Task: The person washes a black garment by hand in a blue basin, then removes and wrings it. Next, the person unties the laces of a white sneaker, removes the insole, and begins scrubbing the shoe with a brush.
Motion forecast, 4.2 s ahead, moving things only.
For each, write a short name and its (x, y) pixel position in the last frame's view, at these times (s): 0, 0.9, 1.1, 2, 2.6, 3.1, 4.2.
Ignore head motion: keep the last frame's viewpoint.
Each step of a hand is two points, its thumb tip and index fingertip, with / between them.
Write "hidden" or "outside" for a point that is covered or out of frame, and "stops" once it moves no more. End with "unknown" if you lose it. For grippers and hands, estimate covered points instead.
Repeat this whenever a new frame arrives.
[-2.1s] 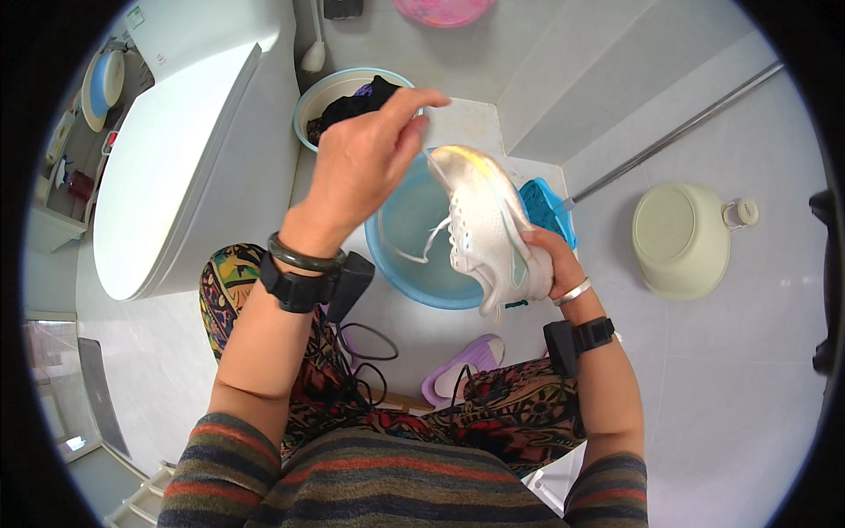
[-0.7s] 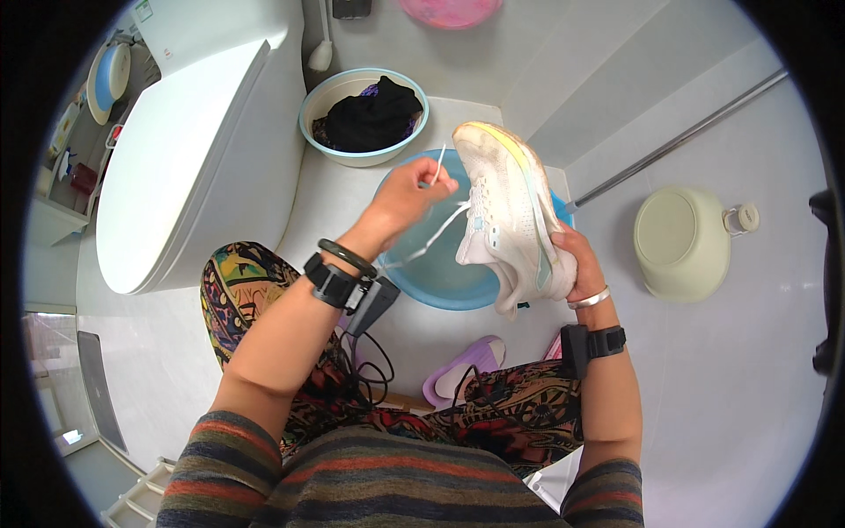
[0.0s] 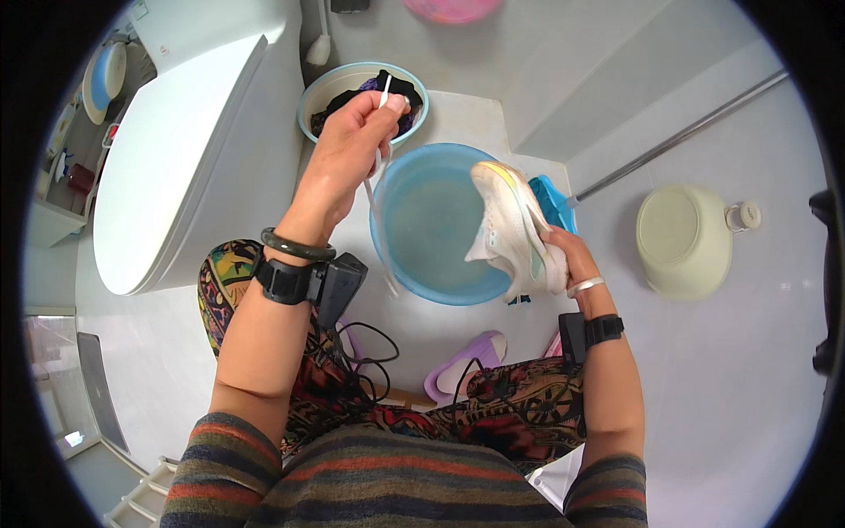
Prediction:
white sneaker with yellow trim: (519, 232) (455, 221) (460, 204) (461, 220) (468, 222) (464, 232) (452, 225)
white shoelace: (374, 185) (303, 149) (313, 142) (318, 162) (347, 151) (426, 155) (402, 210)
left hand: (403, 97)/(409, 111) (308, 57)/(317, 58) (319, 60)/(328, 61) (345, 88)/(340, 87) (354, 79)/(364, 97) (455, 72)/(454, 87) (446, 242)/(447, 240)
right hand: (543, 229)/(533, 223) (458, 245)/(470, 221) (450, 251)/(459, 215) (463, 264)/(450, 233) (460, 263)/(469, 228) (460, 263)/(484, 249) (464, 235)/(459, 249)

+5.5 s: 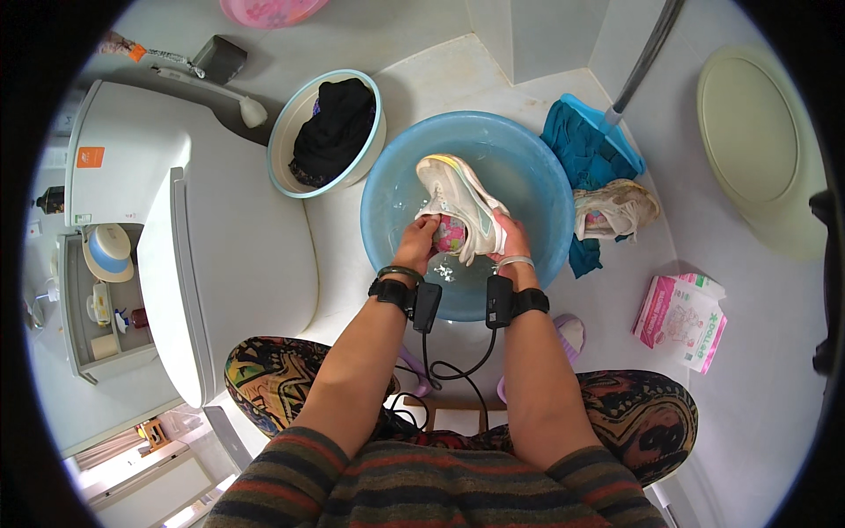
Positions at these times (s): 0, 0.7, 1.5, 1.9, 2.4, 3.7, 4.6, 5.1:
white sneaker with yellow trim: (462, 206) (480, 195) (498, 196) (496, 192) (495, 186) (453, 179) stops
dirty white sneaker: (615, 210) (615, 210) (615, 210) (615, 210) (615, 210) (616, 207) (310, 204) (289, 210)
pink patterned insole: (449, 234) (441, 217) (432, 196) (448, 217) (404, 208) (399, 235) stops
yellow insole: hidden (449, 213) (423, 243) (450, 252) (284, 393) stops
left hand: (438, 216)/(442, 216) (439, 231)/(451, 225) (415, 233)/(416, 226) (431, 249)/(425, 244) (383, 231)/(382, 229) (374, 254)/(379, 227) (421, 320)/(464, 274) (341, 213)/(355, 208)
right hand: (498, 210)/(496, 215) (518, 206)/(504, 209) (544, 219)/(519, 212) (548, 232)/(532, 218) (533, 218)/(515, 221) (610, 213)/(598, 224) (483, 244)/(493, 198) (418, 260)/(441, 193)

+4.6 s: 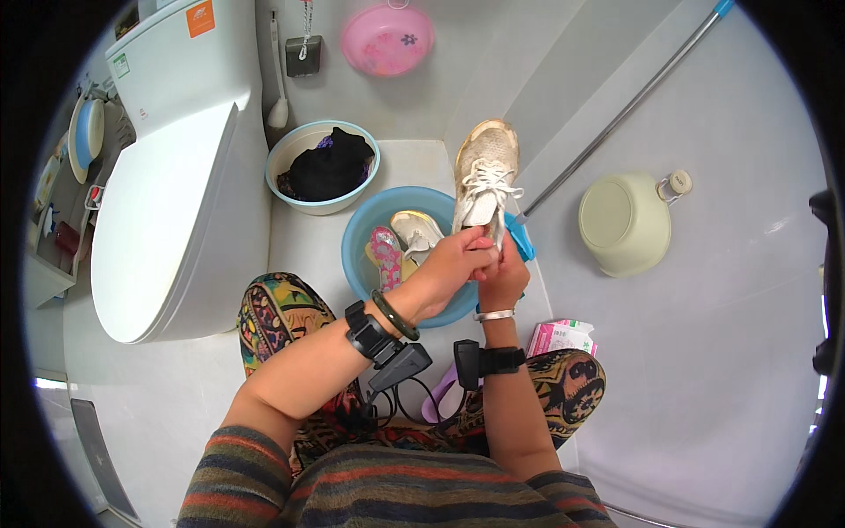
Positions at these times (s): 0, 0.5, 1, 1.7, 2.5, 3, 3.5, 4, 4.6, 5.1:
dirty white sneaker: (485, 185) (440, 185) (519, 213) (536, 228) (525, 229) (550, 233) (537, 223) (545, 224) (522, 225) (514, 230)
white shoelace: (488, 181) (488, 181) (488, 217) (533, 212) (504, 207) (441, 167) (513, 224) (460, 203) (508, 209) (484, 223)
left hand: (494, 249)/(501, 242) (425, 206)/(436, 206) (458, 217)/(472, 223) (496, 225)/(497, 206) (465, 201)/(466, 198) (357, 127)/(357, 127) (480, 231)/(495, 209) (375, 133)/(384, 135) (493, 241)/(499, 232) (464, 213)/(468, 204)
right hand: (491, 243)/(500, 224) (446, 250)/(469, 219) (502, 254)/(492, 219) (543, 248)/(530, 220) (543, 242)/(525, 223) (559, 239)/(554, 227) (550, 238)/(539, 216) (554, 246)/(542, 221) (531, 246)/(516, 220) (527, 248)/(511, 221)

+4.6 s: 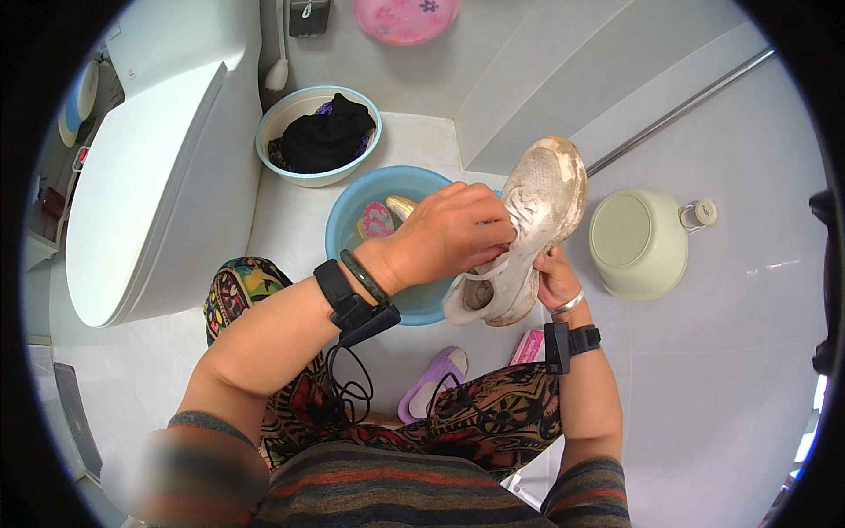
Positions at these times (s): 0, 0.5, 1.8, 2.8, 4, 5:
white shoelace: (518, 214) (488, 227) (485, 217) (487, 228) (479, 224) (501, 223)
left hand: (495, 249)/(504, 240) (466, 211)/(472, 202) (450, 197)/(449, 192) (450, 206)/(460, 201) (451, 177)/(460, 182) (473, 229)/(476, 232)
right hand: (535, 255)/(522, 222) (531, 257)/(516, 222) (528, 250)/(519, 218) (533, 256)/(522, 220) (535, 250)/(537, 217) (534, 256)/(543, 212)

